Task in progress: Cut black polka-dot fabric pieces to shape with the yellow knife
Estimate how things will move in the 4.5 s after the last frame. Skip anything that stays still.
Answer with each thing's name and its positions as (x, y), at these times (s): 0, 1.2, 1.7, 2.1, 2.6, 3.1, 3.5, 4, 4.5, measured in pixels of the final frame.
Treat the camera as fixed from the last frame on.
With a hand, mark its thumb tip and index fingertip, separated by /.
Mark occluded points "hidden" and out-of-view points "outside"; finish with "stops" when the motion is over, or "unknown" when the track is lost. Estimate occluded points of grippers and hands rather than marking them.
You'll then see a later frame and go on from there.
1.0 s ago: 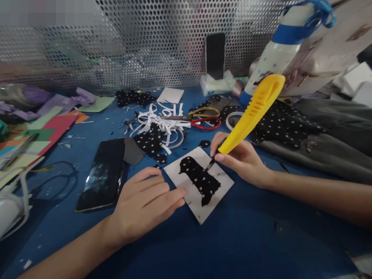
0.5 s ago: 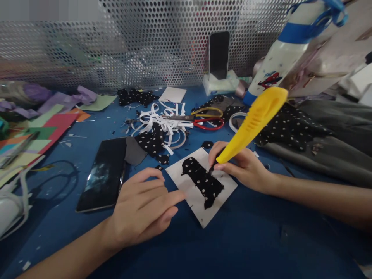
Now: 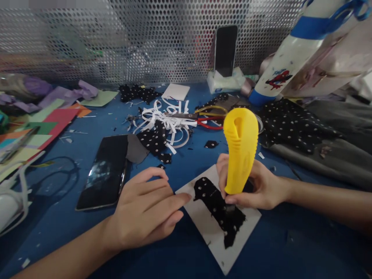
yellow utility knife: (239, 157) (254, 138) (278, 153) (253, 143) (263, 150) (250, 170) (256, 154) (261, 145) (251, 140)
white card with black polka-dot fabric shape: (220, 213) (226, 217) stops
left hand: (185, 212)/(189, 200) (192, 215)/(200, 201) (220, 249)/(213, 209) (215, 239)/(213, 207) (216, 240)/(210, 211) (218, 239)/(212, 211) (214, 236)/(211, 210) (211, 236)/(212, 209) (213, 240)/(211, 208)
right hand: (224, 201)/(227, 197) (222, 186)/(223, 183) (221, 192)/(221, 192) (220, 190)/(221, 187) (217, 194)/(217, 189) (215, 200)/(214, 197) (218, 197)/(217, 192) (220, 194)/(219, 190) (226, 184)/(228, 185)

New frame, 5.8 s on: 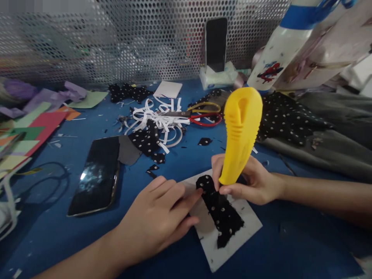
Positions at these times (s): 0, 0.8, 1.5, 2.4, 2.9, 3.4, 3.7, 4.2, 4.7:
yellow utility knife: (238, 139) (251, 126) (242, 125) (249, 143) (246, 123) (249, 125) (250, 125) (248, 122) (261, 120)
white card with black polka-dot fabric shape: (220, 213) (203, 183) stops
left hand: (195, 214)/(201, 192) (196, 220)/(201, 201) (201, 234)/(204, 208) (202, 230)/(206, 205) (197, 223)/(206, 203) (199, 225)/(206, 203) (200, 227)/(205, 202) (200, 225)/(206, 202) (198, 223)/(206, 201)
right hand: (219, 194)/(220, 190) (217, 179)/(216, 178) (215, 174)/(215, 174) (213, 193)/(211, 187) (219, 168)/(218, 169) (216, 172)/(216, 174) (217, 173)/(217, 174) (217, 172)/(217, 173) (219, 173)/(220, 174)

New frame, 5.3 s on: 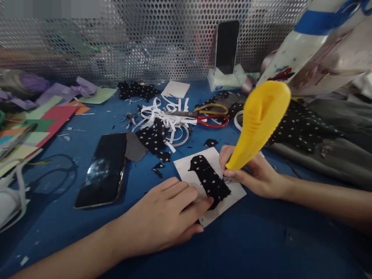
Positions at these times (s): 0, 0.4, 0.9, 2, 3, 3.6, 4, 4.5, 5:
yellow utility knife: (256, 128) (263, 128) (272, 125) (292, 134) (301, 137) (281, 133) (280, 127) (288, 130) (298, 131)

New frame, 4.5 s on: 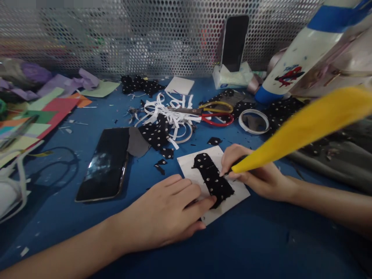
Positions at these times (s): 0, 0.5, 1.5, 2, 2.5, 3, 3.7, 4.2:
yellow utility knife: (299, 129) (310, 130) (257, 119) (267, 124) (277, 136) (263, 117) (298, 120) (314, 158)
white card with black polka-dot fabric shape: (212, 181) (212, 181) (219, 195) stops
left hand: (204, 219)/(215, 202) (203, 218)/(215, 201) (199, 211)/(210, 197) stops
right hand: (230, 173)/(227, 172) (230, 173)/(228, 172) (226, 165)/(227, 171) (227, 177)/(225, 177) (225, 183)/(223, 181) (230, 162)/(229, 166) (233, 174)/(233, 174) (227, 179)/(225, 175)

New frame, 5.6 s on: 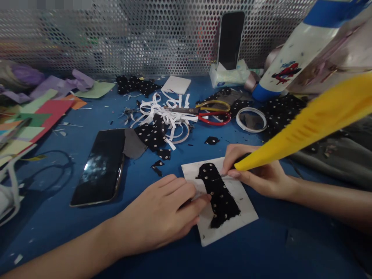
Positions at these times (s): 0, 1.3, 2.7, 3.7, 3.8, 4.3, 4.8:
yellow utility knife: (305, 126) (307, 127) (262, 137) (272, 138) (268, 138) (312, 150) (306, 143)
white card with black polka-dot fabric shape: (219, 197) (215, 186) (204, 175) stops
left hand: (197, 210)/(206, 202) (195, 204)/(206, 187) (198, 204)/(199, 207) (210, 221)/(211, 205) (211, 222)/(210, 204) (200, 212)/(209, 179) (201, 214)/(209, 180)
right hand: (227, 173)/(225, 175) (232, 179)/(232, 180) (228, 183)/(243, 177) (224, 186)/(231, 167) (224, 187)/(229, 172) (233, 193)/(241, 190) (235, 192)/(246, 194)

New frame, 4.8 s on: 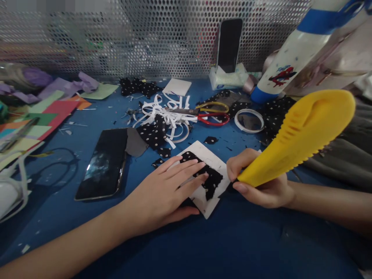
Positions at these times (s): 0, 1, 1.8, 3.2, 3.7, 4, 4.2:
yellow utility knife: (294, 139) (283, 148) (282, 143) (284, 137) (276, 138) (285, 149) (282, 155)
white card with black polka-dot fabric shape: (202, 175) (209, 181) stops
left hand: (198, 210)/(207, 178) (207, 213)/(213, 181) (204, 210)/(213, 188) (200, 207)/(213, 194) (201, 210)/(211, 197) stops
right hand: (231, 187)/(240, 188) (230, 187)/(233, 187) (226, 182)/(226, 181) (227, 179)/(228, 178) (223, 179)/(222, 178) (221, 185)/(218, 187) (217, 188)/(220, 191)

